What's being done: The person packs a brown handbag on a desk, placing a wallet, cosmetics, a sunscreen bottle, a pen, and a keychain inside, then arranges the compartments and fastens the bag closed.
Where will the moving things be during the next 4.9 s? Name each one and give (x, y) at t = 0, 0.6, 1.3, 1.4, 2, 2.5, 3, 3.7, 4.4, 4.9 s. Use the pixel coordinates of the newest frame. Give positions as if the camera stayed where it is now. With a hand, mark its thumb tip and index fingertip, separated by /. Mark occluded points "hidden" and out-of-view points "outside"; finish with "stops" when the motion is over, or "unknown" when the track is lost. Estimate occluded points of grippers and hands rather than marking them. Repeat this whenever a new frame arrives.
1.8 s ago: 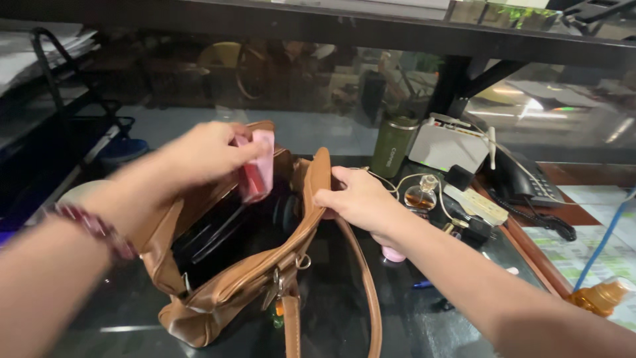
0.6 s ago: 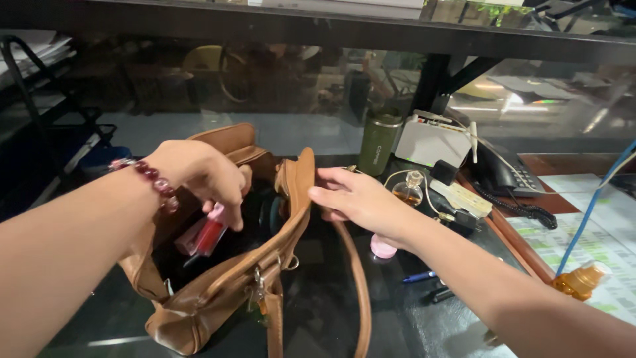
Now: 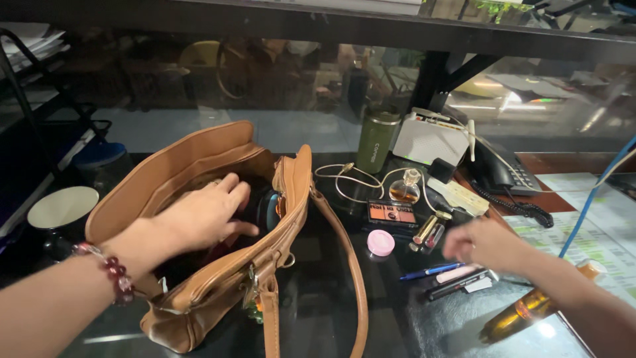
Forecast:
black marker: (457, 284) (439, 242) (230, 191) (233, 196) (243, 200) (235, 219) stops
blue pen: (430, 271) (430, 271) (430, 271) (430, 271) (429, 270) (431, 237) (368, 135) (320, 146) (255, 224) hidden
pale pink pen: (457, 272) (457, 272) (457, 272) (457, 272) (457, 272) (457, 272) (457, 272) (457, 272) (471, 273) (325, 129)
left hand: (251, 234)/(236, 206) (211, 161)/(220, 168) (227, 208)/(214, 217) (233, 216)/(209, 222) (237, 225)/(216, 198) (239, 162)/(235, 167) (340, 133)/(357, 156) (319, 148)/(327, 165) (242, 233)/(219, 243) (320, 128)/(320, 156)
right hand: (461, 255)/(450, 258) (433, 249)/(431, 228) (355, 133)/(353, 115) (382, 143)/(376, 135) (446, 280)/(432, 264) (425, 246)/(418, 240) (367, 124)/(397, 63) (394, 126)/(382, 105) (465, 280)/(459, 266) (350, 101)/(345, 72)

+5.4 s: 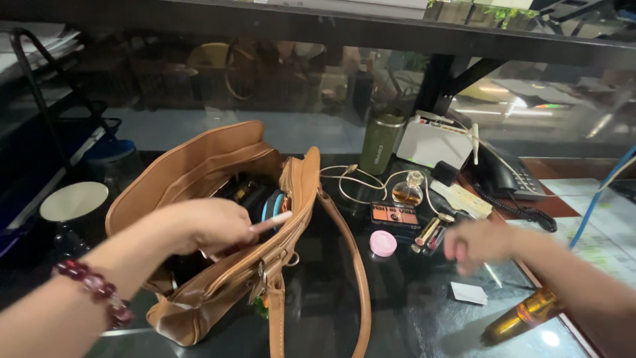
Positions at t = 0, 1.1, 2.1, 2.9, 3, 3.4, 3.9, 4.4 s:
pale pink pen: (260, 227) (253, 240) (263, 244) stops
folded white paper: (468, 293) (450, 233) (388, 120) (197, 98) (107, 95) hidden hidden hidden
amber spray bottle: (529, 313) (529, 313) (529, 313) (529, 313) (529, 313) (542, 308) (460, 232) (232, 185)
left hand: (255, 238)/(250, 255) (285, 209)/(269, 211) (379, 127)/(373, 140) (177, 119)/(191, 117) (143, 167)/(153, 168) (160, 161)/(160, 163) (303, 116)/(297, 123) (261, 190)/(239, 190)
right hand: (464, 275)/(451, 258) (461, 241)/(449, 234) (402, 130)/(390, 128) (555, 223)/(574, 228) (576, 252)/(592, 255) (576, 294)/(579, 290) (486, 208)/(471, 206) (382, 202)/(380, 187)

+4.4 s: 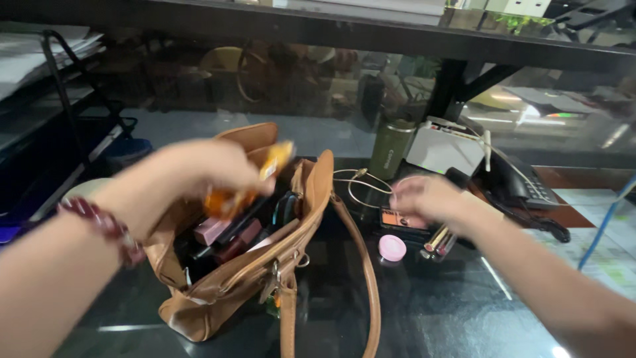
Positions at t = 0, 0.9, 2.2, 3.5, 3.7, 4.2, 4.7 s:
brown leather handbag: (238, 239) (238, 239) (253, 239) (295, 242) (295, 243) (284, 248) (290, 247)
amber spray bottle: (246, 183) (304, 249) stops
small round pink jar: (392, 248) (355, 162) hidden hidden hidden hidden hidden
gold and pink lipsticks: (439, 243) (439, 243) (439, 243) (442, 218) (355, 128) (256, 219) (253, 225)
left hand: (272, 189)/(251, 188) (273, 141)/(277, 158) (207, 168)/(188, 168) (239, 168)/(259, 143) (238, 163)/(256, 160) (233, 170)/(241, 176) (234, 171)/(243, 178)
right hand: (391, 206)/(390, 191) (348, 181)/(370, 155) (325, 190)/(304, 195) (426, 218)/(427, 225) (363, 135)/(361, 125) (267, 220)/(256, 214) (318, 153)/(304, 145)

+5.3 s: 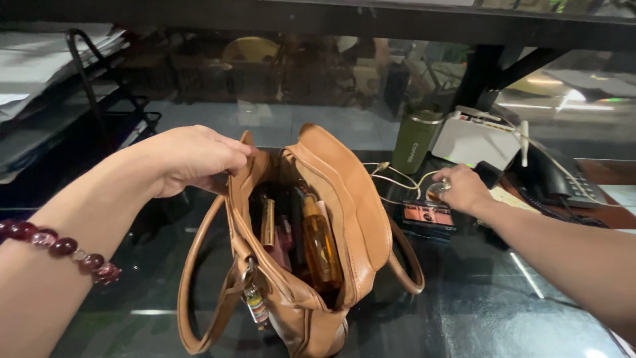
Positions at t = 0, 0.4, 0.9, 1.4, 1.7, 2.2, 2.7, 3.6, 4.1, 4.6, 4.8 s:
round glass perfume bottle: (438, 191) (446, 190) (276, 160) (278, 166) (277, 189) (277, 194) stops
blush palette: (428, 215) (428, 215) (428, 215) (427, 216) (427, 216) (427, 216) (430, 229) (312, 193) (327, 212) (320, 201) (320, 201)
left hand: (248, 163)/(256, 159) (244, 164)/(254, 156) (248, 157)/(264, 158) (243, 158)/(257, 157) (250, 158)/(261, 162) (248, 160)/(261, 157) (247, 153)/(261, 156) (272, 155)/(272, 153) (274, 159)/(281, 154) (262, 160)/(273, 151) (262, 157)/(273, 150)
right hand: (440, 195)/(436, 178) (446, 188)/(444, 172) (291, 160)/(284, 139) (297, 170)/(286, 154) (301, 202)/(299, 194) (419, 207)/(418, 189) (428, 223)/(433, 207) (316, 183)/(313, 163) (312, 202)/(321, 189) (421, 246)/(420, 210) (421, 257)/(432, 221)

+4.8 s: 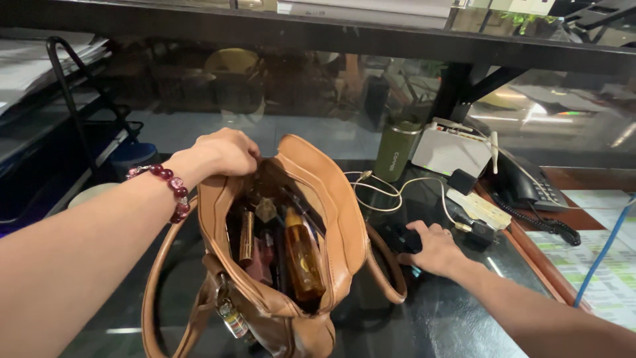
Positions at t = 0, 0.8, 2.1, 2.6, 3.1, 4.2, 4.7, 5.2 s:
brown leather handbag: (280, 247) (280, 250) (309, 211) stops
flat black box: (405, 242) (283, 273) (336, 213) stops
black charger with braided cable: (425, 194) (425, 194) (438, 218) (547, 152) (409, 129) (438, 156) (402, 164) (322, 191)
left hand: (249, 166)/(260, 159) (232, 151)/(245, 148) (316, 144)/(331, 132) (479, 154)/(460, 187) (230, 37)/(246, 40) (142, 112)/(149, 136) (230, 24)/(259, 45) outside/(254, 4)
right hand: (404, 261)/(413, 227) (258, 249)/(290, 224) (442, 239)/(439, 244) (603, 130)/(578, 146) (543, 158)/(517, 169) (453, 136)/(444, 148) (384, 125)/(375, 66) (315, 190)/(297, 192)

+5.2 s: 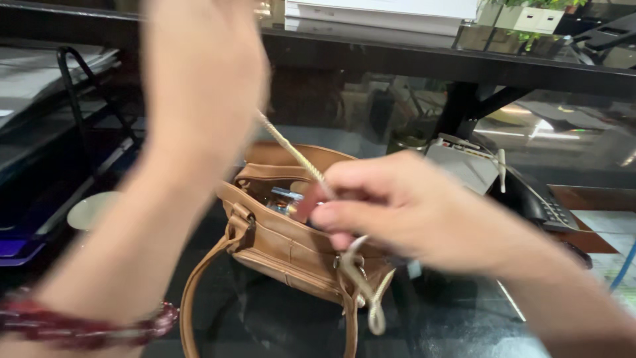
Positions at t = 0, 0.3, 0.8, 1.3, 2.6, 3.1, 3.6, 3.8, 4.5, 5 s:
black charger with braided cable: (348, 234) (435, 182) (400, 193) (349, 162) (306, 139) (309, 153) (336, 164) (327, 140) (289, 125) (299, 185)
left hand: (272, 9)/(273, 27) (372, 85)/(393, 169) (329, 114)/(305, 135) (356, 118)/(315, 156) (275, 65)/(306, 71) (293, 132)/(279, 139) (329, 110)/(320, 135) (278, 52)/(284, 92) (341, 150)/(302, 147) (283, 97)/(318, 158)
right hand: (325, 213)/(306, 213) (404, 108)/(393, 121) (386, 144)/(380, 154) (372, 203)/(370, 206) (322, 132)/(298, 175) (319, 153)/(329, 176) (348, 148)/(338, 146) (356, 133)/(327, 138) (353, 110)/(299, 163) (336, 150)/(306, 149)

